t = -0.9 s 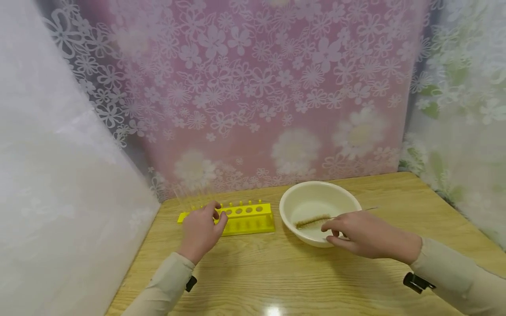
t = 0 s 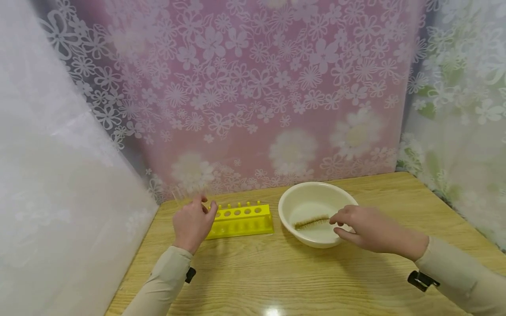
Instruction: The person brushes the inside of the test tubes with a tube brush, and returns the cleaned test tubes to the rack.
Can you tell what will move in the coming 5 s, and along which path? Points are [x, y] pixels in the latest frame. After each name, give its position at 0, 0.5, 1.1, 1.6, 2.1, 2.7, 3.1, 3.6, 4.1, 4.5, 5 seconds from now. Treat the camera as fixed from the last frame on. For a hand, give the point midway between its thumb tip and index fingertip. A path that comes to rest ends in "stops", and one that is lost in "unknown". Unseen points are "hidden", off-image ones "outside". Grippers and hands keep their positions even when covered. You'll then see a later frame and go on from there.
wire-handled tube brush: [330, 218] [330, 218] [330, 218] [334, 218] [335, 217] [334, 216] [336, 211] [339, 203] [339, 197] [340, 193] [342, 190]
clear glass test tube: [210, 205] [210, 205] [210, 205] [209, 206] [210, 206] [211, 206] [211, 206] [211, 205] [211, 205] [210, 200] [210, 189]
left hand: [217, 203] [216, 203] [216, 204] [217, 205] [218, 206] [220, 206] [219, 205] [219, 204] [220, 204] [220, 198] [220, 191]
right hand: [338, 229] [353, 212] [367, 207] [372, 211] [371, 212] [371, 208] [371, 199] [375, 190] [376, 183] [380, 179] [384, 175]

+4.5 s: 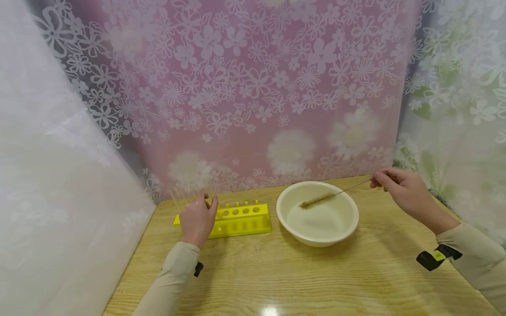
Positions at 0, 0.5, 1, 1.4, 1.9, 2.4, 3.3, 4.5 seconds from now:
clear glass test tube: [209, 200] [209, 189] [216, 190] [234, 200] [253, 208] [260, 209] [265, 215] [266, 214]
left hand: [218, 198] [218, 191] [228, 187] [248, 196] [266, 207] [273, 215] [272, 218] [276, 217]
right hand: [377, 178] [381, 174] stops

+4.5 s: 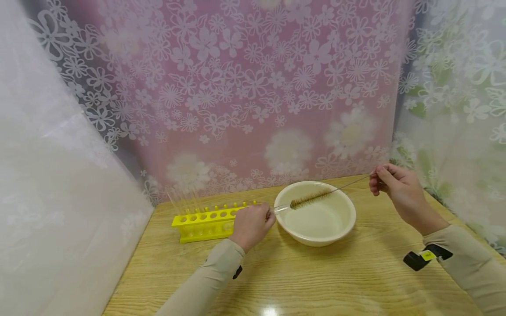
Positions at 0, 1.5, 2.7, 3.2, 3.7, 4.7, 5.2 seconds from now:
wire-handled tube brush: [335, 190] [313, 201] [283, 213] [274, 217] stops
left hand: [273, 217] [276, 219] [279, 219] [283, 220] stops
right hand: [379, 174] [354, 181] [323, 199] [312, 208] [312, 208] [320, 212] [318, 212]

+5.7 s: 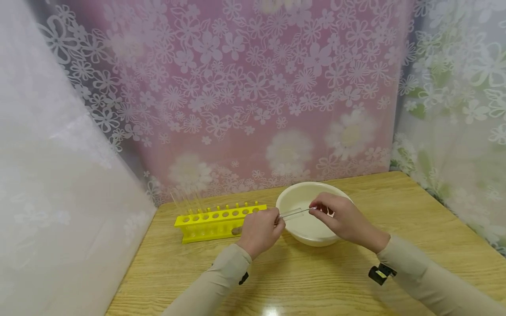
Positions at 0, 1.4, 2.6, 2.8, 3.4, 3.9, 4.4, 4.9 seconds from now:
right hand: [315, 212] [327, 217] [324, 221] [325, 222] [328, 215] [321, 214] [322, 215] [323, 218]

